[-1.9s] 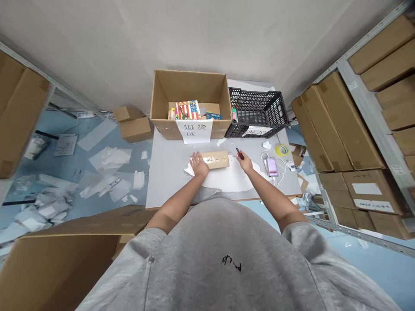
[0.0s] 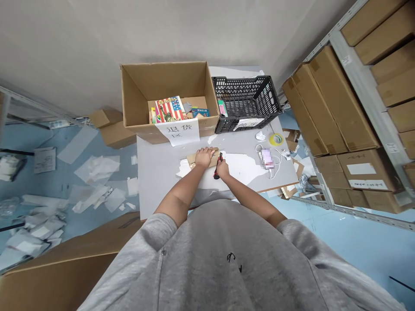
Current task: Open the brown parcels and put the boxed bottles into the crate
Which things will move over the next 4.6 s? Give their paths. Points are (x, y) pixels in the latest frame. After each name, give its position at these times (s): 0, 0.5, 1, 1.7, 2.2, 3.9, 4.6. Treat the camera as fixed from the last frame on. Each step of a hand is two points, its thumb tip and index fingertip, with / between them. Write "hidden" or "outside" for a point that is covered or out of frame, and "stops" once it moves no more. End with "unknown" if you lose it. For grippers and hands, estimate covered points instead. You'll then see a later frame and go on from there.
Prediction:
small brown cardboard parcel: (204, 159) (205, 159) (205, 160) (205, 161) (205, 160) (204, 170) (202, 168)
red and black utility knife: (219, 166) (221, 159) (224, 153) (228, 163) (229, 165) (223, 164) (222, 157)
left hand: (214, 153)/(212, 148) (218, 161)/(215, 148) (222, 164)/(216, 156) (222, 164)/(218, 158) (222, 163)/(217, 154) (211, 168)/(206, 159) (212, 163)/(209, 154)

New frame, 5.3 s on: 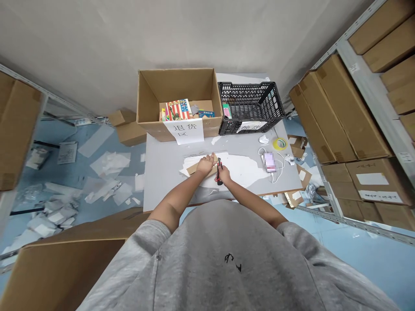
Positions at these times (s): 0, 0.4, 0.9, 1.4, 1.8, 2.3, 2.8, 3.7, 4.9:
red and black utility knife: (219, 170) (220, 170) (224, 170) (224, 160) (229, 161) (228, 169) (229, 171) (228, 161) (232, 171)
left hand: (215, 163)/(213, 154) (216, 161)/(213, 153) (216, 161)/(211, 155) (219, 175)/(216, 161) (223, 172)/(217, 165) (223, 173)/(219, 167) (222, 174)/(219, 168) (201, 181)/(202, 171) (194, 168)/(197, 162)
right hand: (218, 164)/(218, 168) (216, 164)/(217, 168) (222, 163)/(222, 168) (217, 163)/(222, 161) (225, 162)/(225, 156) (227, 170)/(224, 164) (227, 172)/(224, 166) (228, 169)/(229, 159) (214, 176)/(218, 156)

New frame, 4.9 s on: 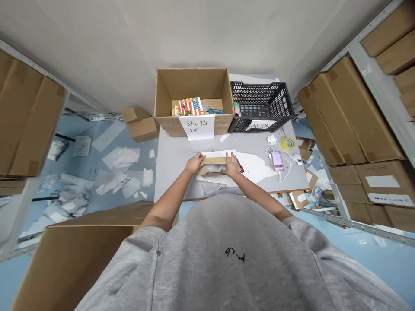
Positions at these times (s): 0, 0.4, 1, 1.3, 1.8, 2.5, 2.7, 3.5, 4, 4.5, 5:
left hand: (204, 163)/(207, 158) (203, 155)/(203, 158) (203, 155)/(203, 149) (210, 160)/(214, 153) (215, 159)/(216, 158) (215, 159)/(217, 154) (209, 162)/(208, 151) (195, 162)/(194, 160) (201, 164)/(191, 161) (201, 163)/(198, 159) (201, 164)/(197, 161)
right hand: (222, 171)/(227, 153) (233, 162)/(233, 153) (233, 160)/(233, 158) (222, 168)/(231, 154) (221, 171)/(232, 157) (221, 173)/(229, 155) stops

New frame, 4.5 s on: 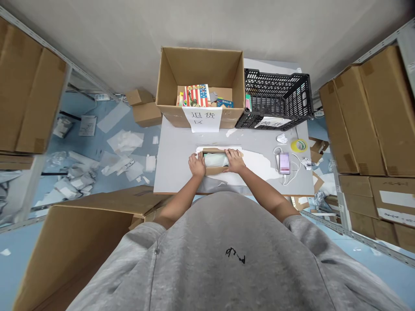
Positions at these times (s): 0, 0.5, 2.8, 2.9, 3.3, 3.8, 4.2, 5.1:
small brown cardboard parcel: (215, 161) (217, 160) (223, 158) stops
green and pink product box: hidden hidden (227, 159) (226, 159) (228, 157) (238, 150) (242, 141) (233, 142)
white wrapping sheet: (215, 160) (215, 160) (228, 159) (227, 159) (221, 152) (224, 154) hidden hidden
left hand: (203, 159)/(200, 153) (203, 159)/(199, 155) (222, 166)/(222, 153) unknown
right hand: (223, 172)/(225, 149) (224, 173)/(228, 150) (224, 166)/(225, 152) (224, 166)/(223, 154) (230, 163)/(230, 149) (239, 153)/(245, 139) (250, 131)/(255, 117) (236, 133)/(241, 117)

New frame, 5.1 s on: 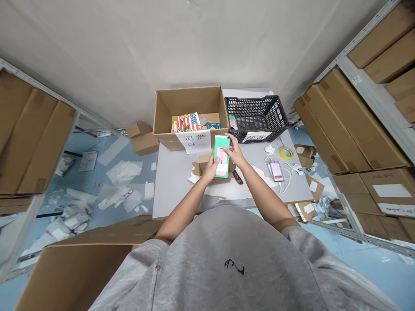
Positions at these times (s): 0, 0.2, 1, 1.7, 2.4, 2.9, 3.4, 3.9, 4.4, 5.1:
green and pink product box: (222, 156) (222, 158) (216, 157) (216, 157) (216, 157) (219, 154) (223, 156) (224, 160) (228, 164) (227, 156)
left hand: (219, 156)/(217, 147) (220, 157)/(218, 148) (212, 151)/(213, 145) (214, 150)/(217, 150) (212, 149)/(215, 149) (213, 143)/(213, 143) (208, 148)/(212, 146) (215, 154)/(216, 151) (218, 164)/(217, 159) (220, 148)/(214, 145)
right hand: (223, 148)/(225, 135) (225, 146)/(224, 137) (223, 153)/(221, 143) (223, 154)/(221, 145) (216, 162)/(218, 152) (220, 165)/(225, 154) (223, 166)/(228, 154) (225, 170)/(227, 156) (231, 173)/(229, 160) (231, 166)/(232, 152)

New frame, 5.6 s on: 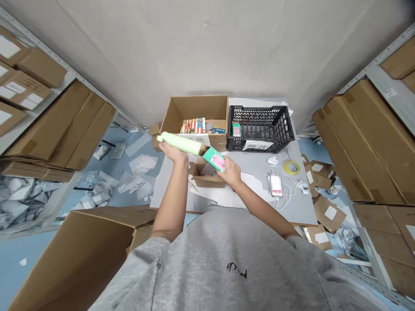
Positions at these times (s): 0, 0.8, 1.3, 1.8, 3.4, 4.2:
pale green bottle: (203, 155) (203, 162) (200, 161) (198, 159) (197, 161) (194, 162)
right hand: (218, 169)/(222, 156) (213, 162)/(221, 154) (211, 162)/(219, 152) (213, 162)/(222, 153) (213, 164)/(224, 154) (211, 165)/(221, 155)

